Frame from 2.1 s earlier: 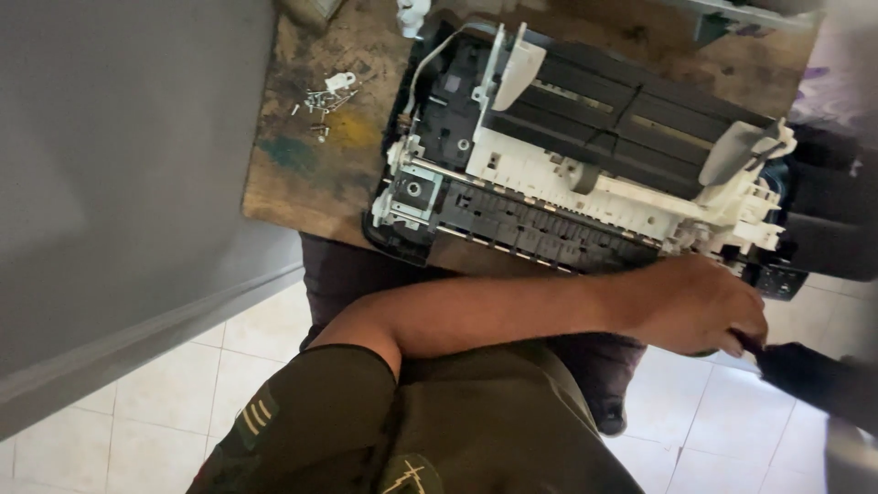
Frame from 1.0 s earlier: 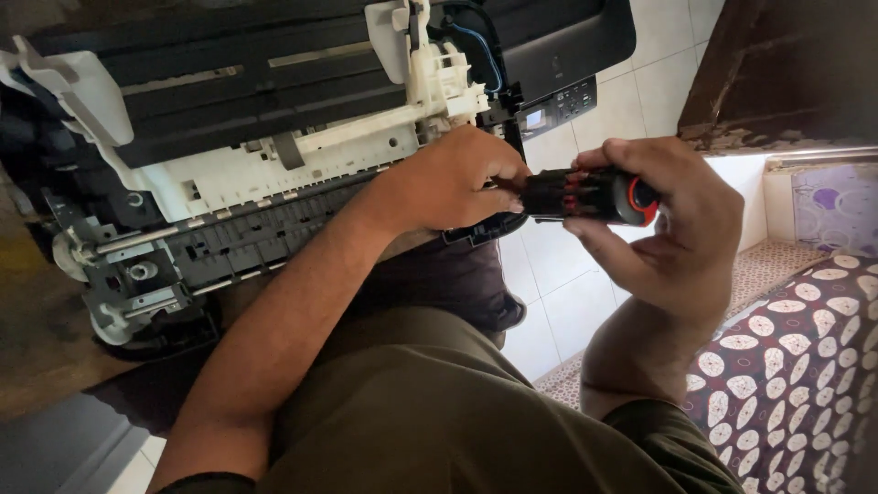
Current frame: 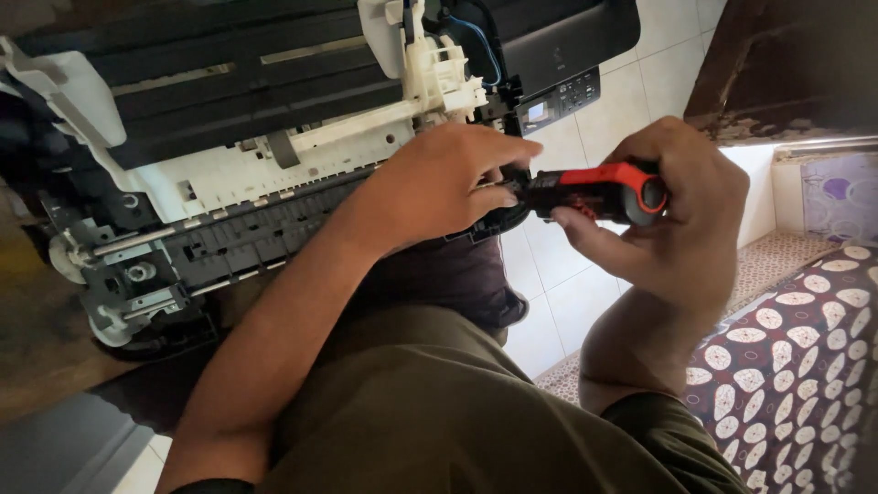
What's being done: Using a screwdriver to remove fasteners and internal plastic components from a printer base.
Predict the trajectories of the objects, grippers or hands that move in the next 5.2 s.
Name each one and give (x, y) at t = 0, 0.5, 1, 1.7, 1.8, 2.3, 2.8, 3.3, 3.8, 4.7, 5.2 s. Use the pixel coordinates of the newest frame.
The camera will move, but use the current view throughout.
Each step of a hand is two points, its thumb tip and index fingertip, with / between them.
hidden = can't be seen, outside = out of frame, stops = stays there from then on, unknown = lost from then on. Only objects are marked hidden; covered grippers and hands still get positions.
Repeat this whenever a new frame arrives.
black and red multi-bit screwdriver: (590, 193) (587, 202) (597, 205) (597, 203) (591, 209) (594, 212) (600, 204) (596, 207) (595, 211) (601, 201) (599, 213)
left hand: (511, 200)/(537, 149) (334, 266)/(339, 234) (221, 271)/(215, 256) (225, 276)/(222, 261) (245, 285)/(245, 264) (282, 288)/(285, 263) (258, 288)/(258, 264) (246, 284)/(247, 263) (245, 281)/(245, 260) (215, 288)/(206, 264) (162, 286)/(151, 258)
right hand: (555, 201)/(615, 173) (563, 231)/(605, 165) (574, 232)/(621, 171) (589, 229)/(620, 137) (570, 238)/(598, 172) (565, 247)/(597, 174) (570, 238)/(606, 177) (563, 241)/(603, 171) (566, 256)/(603, 190) (555, 199)/(617, 176) (551, 215)/(608, 186)

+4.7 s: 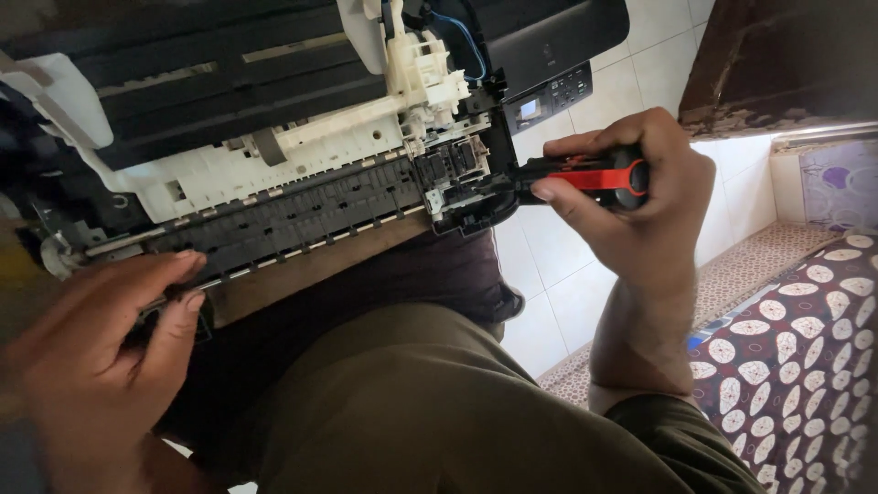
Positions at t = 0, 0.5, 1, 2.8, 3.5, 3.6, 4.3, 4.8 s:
black and red multi-bit screwdriver: (579, 181) (577, 193) (611, 207) (197, 447) (186, 311) (205, 297) (257, 273) (255, 279)
left hand: (197, 281)/(187, 256) (144, 280)/(133, 252) outside (268, 376)/(259, 344) (102, 314)/(60, 305) (36, 312)/(16, 303) outside outside
right hand: (534, 182)/(593, 155) (530, 197)/(585, 166) (580, 178)/(601, 124) outside/(164, 385) (164, 348)/(137, 301) (181, 330)/(157, 279) (219, 298)/(194, 246) (210, 305)/(194, 251)

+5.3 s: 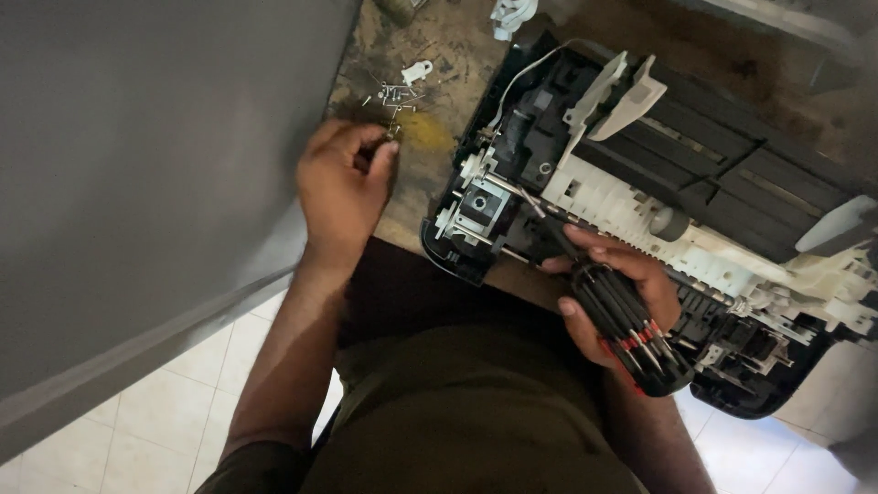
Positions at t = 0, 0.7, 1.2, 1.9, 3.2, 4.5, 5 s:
black and red multi-bit screwdriver: (621, 318) (623, 318) (620, 318) (624, 323) (625, 320) (674, 352) (675, 354)
small silver screw: hidden hidden hidden hidden hidden (536, 222) (552, 210)
left hand: (395, 143)/(382, 131) (367, 132)/(370, 130) (372, 145)/(370, 141) (381, 134)/(384, 135) (374, 102)/(384, 75) (536, 234)/(559, 214) (556, 215)/(576, 207)
right hand: (558, 298)/(593, 257) (558, 295)/(594, 257) (558, 293)/(593, 258) (563, 299)/(602, 262) (564, 296)/(596, 257) (619, 324)/(661, 289) (622, 325)/(662, 291)

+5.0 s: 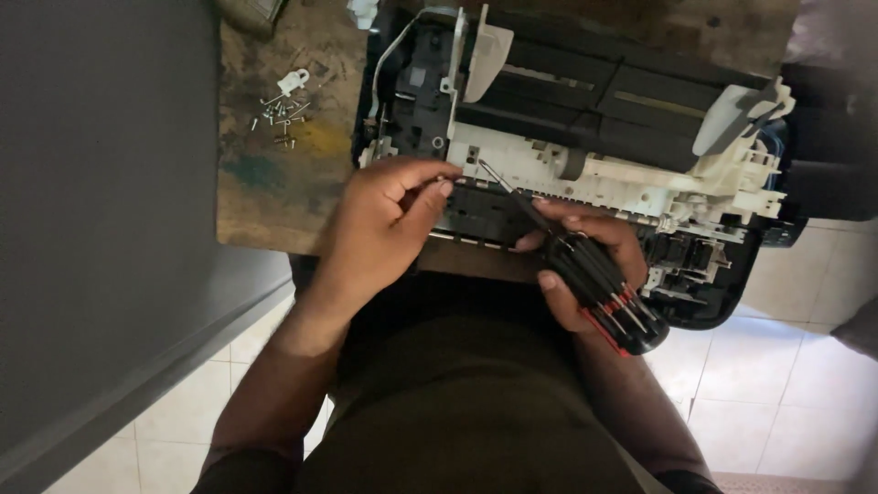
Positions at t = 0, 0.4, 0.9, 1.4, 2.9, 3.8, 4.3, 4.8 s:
black and red multi-bit screwdriver: (598, 285) (615, 287) (606, 283) (600, 289) (617, 276) (613, 201) (572, 176) (540, 117)
small silver screw: (442, 178) (458, 171) (457, 180) (458, 183) (459, 202) (465, 156) (452, 156) hidden
left hand: (447, 182)/(465, 169) (459, 175)/(466, 165) (467, 180)/(463, 170) (466, 187)/(460, 177) (471, 206)/(466, 194) (443, 183)/(458, 144) (429, 178)/(448, 151) (468, 159)/(479, 154)
right hand: (543, 272)/(573, 228) (562, 272)/(591, 226) (549, 274)/(574, 223) (537, 278)/(562, 226) (548, 276)/(561, 217) (525, 193)/(547, 146) (488, 169)/(505, 132) (461, 146)/(465, 121)

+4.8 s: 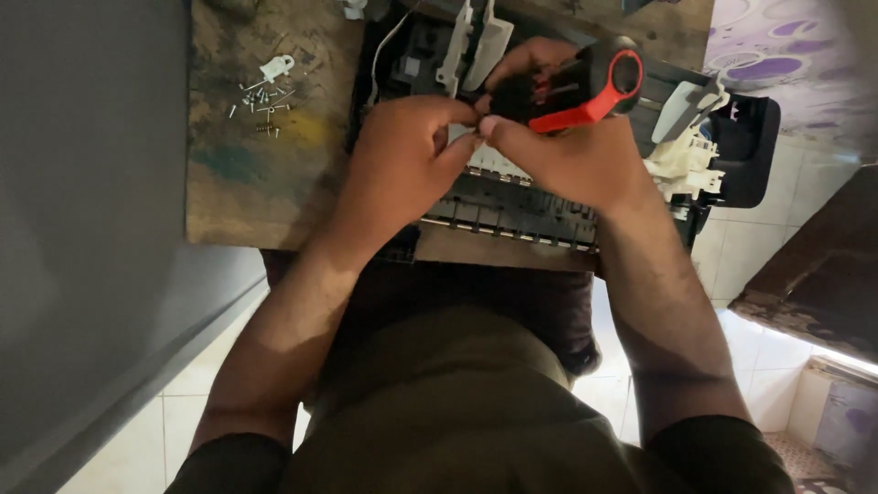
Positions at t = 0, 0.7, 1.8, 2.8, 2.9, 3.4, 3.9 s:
black and red multi-bit screwdriver: (560, 93) (546, 83) (533, 95) (553, 80) (551, 88) (540, 89) (541, 88)
left hand: (480, 138)/(488, 134) (495, 126)/(477, 143) (480, 135)/(455, 156) (493, 140)/(480, 138) (506, 133)/(455, 147) (500, 123)/(462, 138) (511, 127)/(465, 149)
right hand: (483, 122)/(488, 98) (484, 124)/(483, 99) (491, 143)/(476, 115) (480, 107)/(546, 37) (491, 108)/(535, 31) (520, 142)/(542, 20) (525, 120)/(541, 36)

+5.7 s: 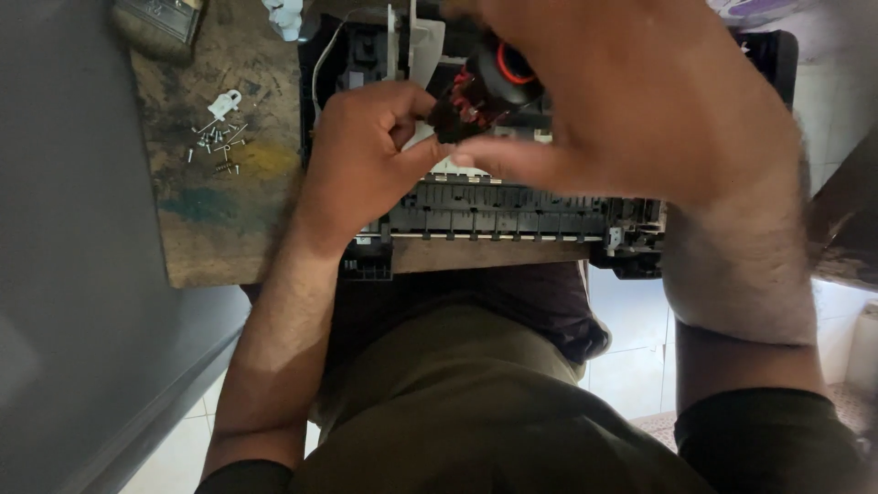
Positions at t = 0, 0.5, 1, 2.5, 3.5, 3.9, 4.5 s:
black and red multi-bit screwdriver: (486, 85) (477, 99) (465, 106) (642, 105) (791, 239) (771, 237) (692, 256)
left hand: (461, 134)/(444, 137) (448, 138)/(450, 133) (455, 142)/(447, 149) (355, 167)/(370, 165) (505, 205)/(512, 165) (514, 216)/(523, 177) (500, 218)/(522, 185)

